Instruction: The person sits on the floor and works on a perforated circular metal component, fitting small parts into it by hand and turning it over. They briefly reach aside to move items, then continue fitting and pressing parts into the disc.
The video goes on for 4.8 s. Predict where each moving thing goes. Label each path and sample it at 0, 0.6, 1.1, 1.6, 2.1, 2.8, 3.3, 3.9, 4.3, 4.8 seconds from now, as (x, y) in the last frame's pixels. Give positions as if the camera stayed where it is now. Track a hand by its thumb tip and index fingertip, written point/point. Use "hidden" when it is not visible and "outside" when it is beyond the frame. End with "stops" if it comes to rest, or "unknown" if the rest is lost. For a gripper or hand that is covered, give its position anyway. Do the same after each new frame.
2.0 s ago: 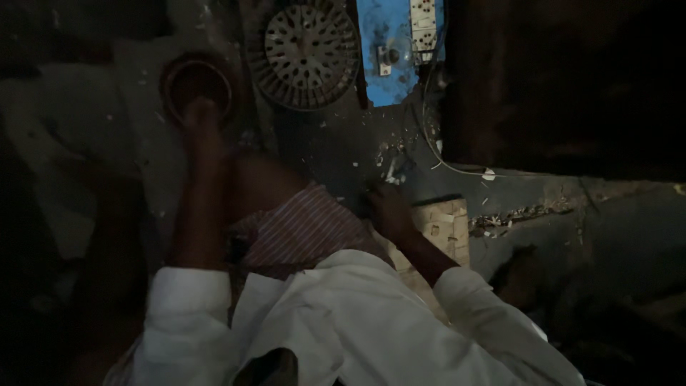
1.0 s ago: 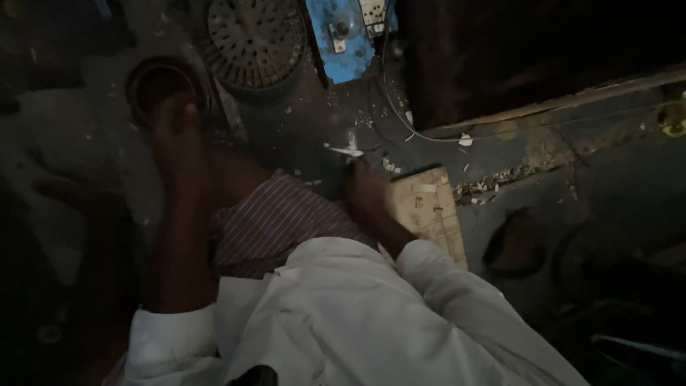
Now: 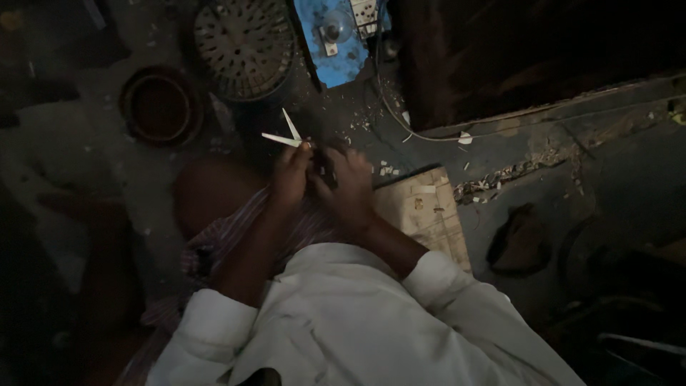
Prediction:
black-handled scissors: (298, 143) (323, 150) (440, 180) (455, 167) (472, 154) hidden hidden hidden hidden hidden
left hand: (307, 143)/(315, 145) (321, 157)/(330, 157) (310, 161)/(305, 153) (237, 124)/(231, 118) (243, 77)/(213, 53) (274, 81)/(258, 47) (274, 81)/(256, 50) (286, 115)/(271, 90) (283, 140)/(280, 123) (288, 127)/(275, 107)
right hand: (317, 179)/(323, 150) (329, 181)/(336, 160) (435, 178)/(437, 174) (428, 160)/(437, 150) (325, 154)/(321, 136) (323, 171)/(312, 152) (348, 36)/(346, 31) outside outside outside

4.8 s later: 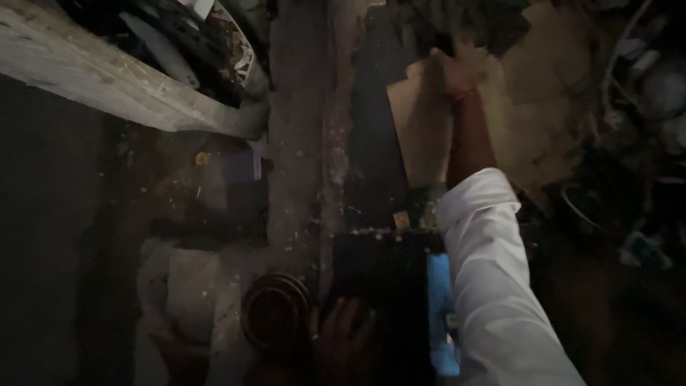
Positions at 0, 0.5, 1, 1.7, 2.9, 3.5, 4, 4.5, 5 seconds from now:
dark checked rag: (456, 30) (453, 140) (432, 145) (426, 134) (433, 134) stops
left hand: (379, 341)/(372, 317) (362, 319)/(359, 289) (370, 327)/(366, 298) (363, 372)/(358, 331) (383, 357)/(373, 322) (363, 385)/(356, 346) outside/(355, 373) outside/(365, 353) (397, 385)/(386, 350)
right hand: (423, 40)/(448, 11) (433, 106)/(460, 74) (410, 136)/(433, 112) (400, 166)/(436, 139) (639, 75)/(659, 65) (685, 140)/outside (683, 160)/outside outside outside

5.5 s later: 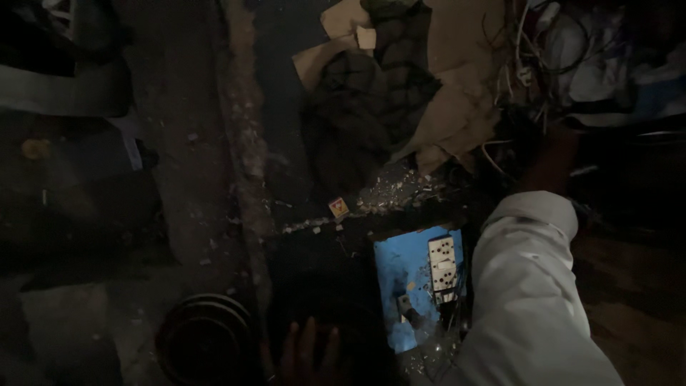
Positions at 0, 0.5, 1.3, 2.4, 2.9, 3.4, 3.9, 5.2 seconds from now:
dark checked rag: (364, 102) (364, 102) (364, 102) (364, 102) (364, 102) (364, 102) (379, 96) (420, 319)
silver metal tube: hidden hidden hidden (576, 172) (404, 110) (380, 189) (391, 192) (391, 192)
left hand: (354, 358)/(334, 329) (349, 364)/(333, 334) (366, 362)/(349, 331) (358, 338)/(343, 311) (347, 310)/(335, 285) (351, 296)/(341, 269) (356, 286)/(343, 259) (426, 371)/(414, 339)
right hand: (575, 109)/(582, 104) (565, 116)/(570, 113) (570, 127)/(571, 124) (571, 79)/(569, 76) (471, 57)/(464, 47) (389, 121)/(413, 106) (443, 50)/(445, 35) (442, 288)/(435, 262)

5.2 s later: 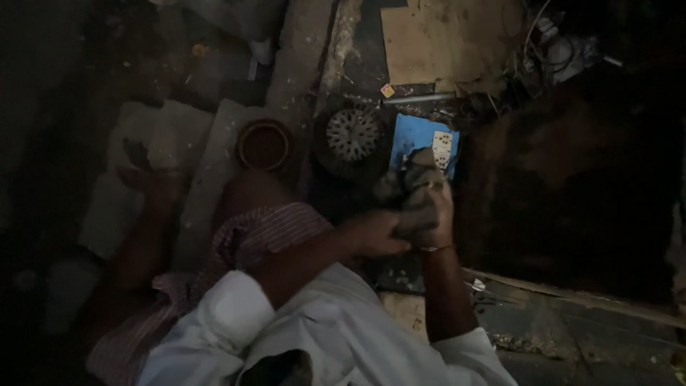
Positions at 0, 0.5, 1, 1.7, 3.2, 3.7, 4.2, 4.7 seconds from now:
perforated metal disc with shaft: (353, 134) (353, 134) (342, 128) (344, 134) (370, 184) (356, 190) (359, 190) (400, 190)
dark checked rag: (413, 195) (373, 147) (360, 141) (361, 151) (390, 220) (384, 235) (391, 230) (424, 227)
left hand: (406, 240)/(404, 224) (345, 155)/(343, 125) (333, 161)/(336, 147) (334, 163)/(340, 149) (371, 193)/(367, 160) (347, 182)/(365, 164) (342, 169)/(367, 167) (373, 175)/(395, 178)
right hand: (436, 183)/(435, 166) (390, 116)/(410, 101) (357, 148)/(375, 124) (365, 129)/(371, 118) (395, 184)/(388, 172) (409, 181)/(403, 170) (413, 191)/(410, 187) (440, 194)/(443, 196)

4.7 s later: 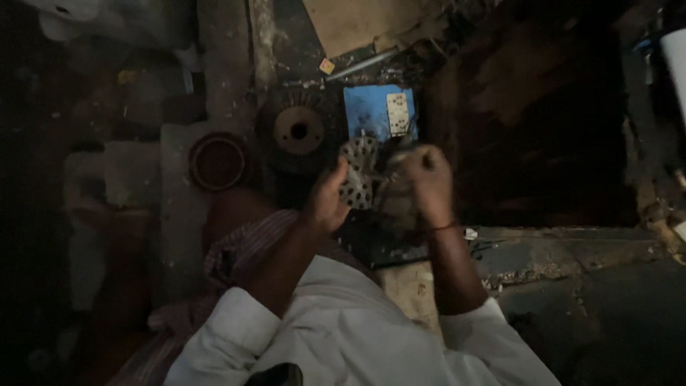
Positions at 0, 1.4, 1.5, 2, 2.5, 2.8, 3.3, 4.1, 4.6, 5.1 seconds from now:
perforated metal disc with shaft: (360, 173) (346, 151) (347, 149) (344, 146) (348, 163) (352, 163) (322, 154) (322, 175) (325, 169) (320, 165)
dark checked rag: (399, 198) (369, 189) (372, 181) (367, 184) (372, 211) (367, 221) (366, 216) (354, 175) (347, 184) (341, 194)
left hand: (337, 159)/(359, 155) (316, 142)/(334, 133) (316, 141)/(336, 131) (307, 143)/(329, 130) (321, 140)/(343, 137) (322, 143)/(335, 144) (305, 159)/(318, 152) (335, 180)/(320, 154) (337, 179)/(322, 154) (332, 168)/(319, 160)
right hand: (408, 159)/(412, 159) (374, 184)/(374, 172) (372, 185)/(374, 172) (368, 203)/(366, 192) (389, 164)/(379, 154) (383, 173)/(365, 159) (396, 171)/(370, 173) (368, 167)/(359, 146) (341, 203)/(342, 168) (339, 192)/(341, 172)

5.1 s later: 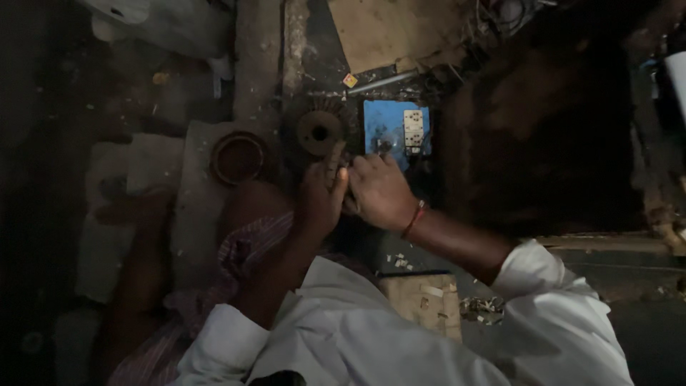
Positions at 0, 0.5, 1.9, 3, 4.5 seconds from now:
perforated metal disc with shaft: (336, 169) (336, 166) (335, 172) (340, 182) (370, 169)
dark checked rag: (354, 198) (357, 193) (354, 210) (357, 222) (411, 228)
left hand: (347, 173)/(335, 165) (346, 171)/(331, 152) (346, 179)/(331, 154) (351, 196)/(343, 164) (373, 172)/(378, 159)
right hand: (352, 196)/(355, 177) (344, 190)/(344, 172) (336, 193)/(337, 179) (346, 205)/(349, 192) (418, 229)/(418, 213)

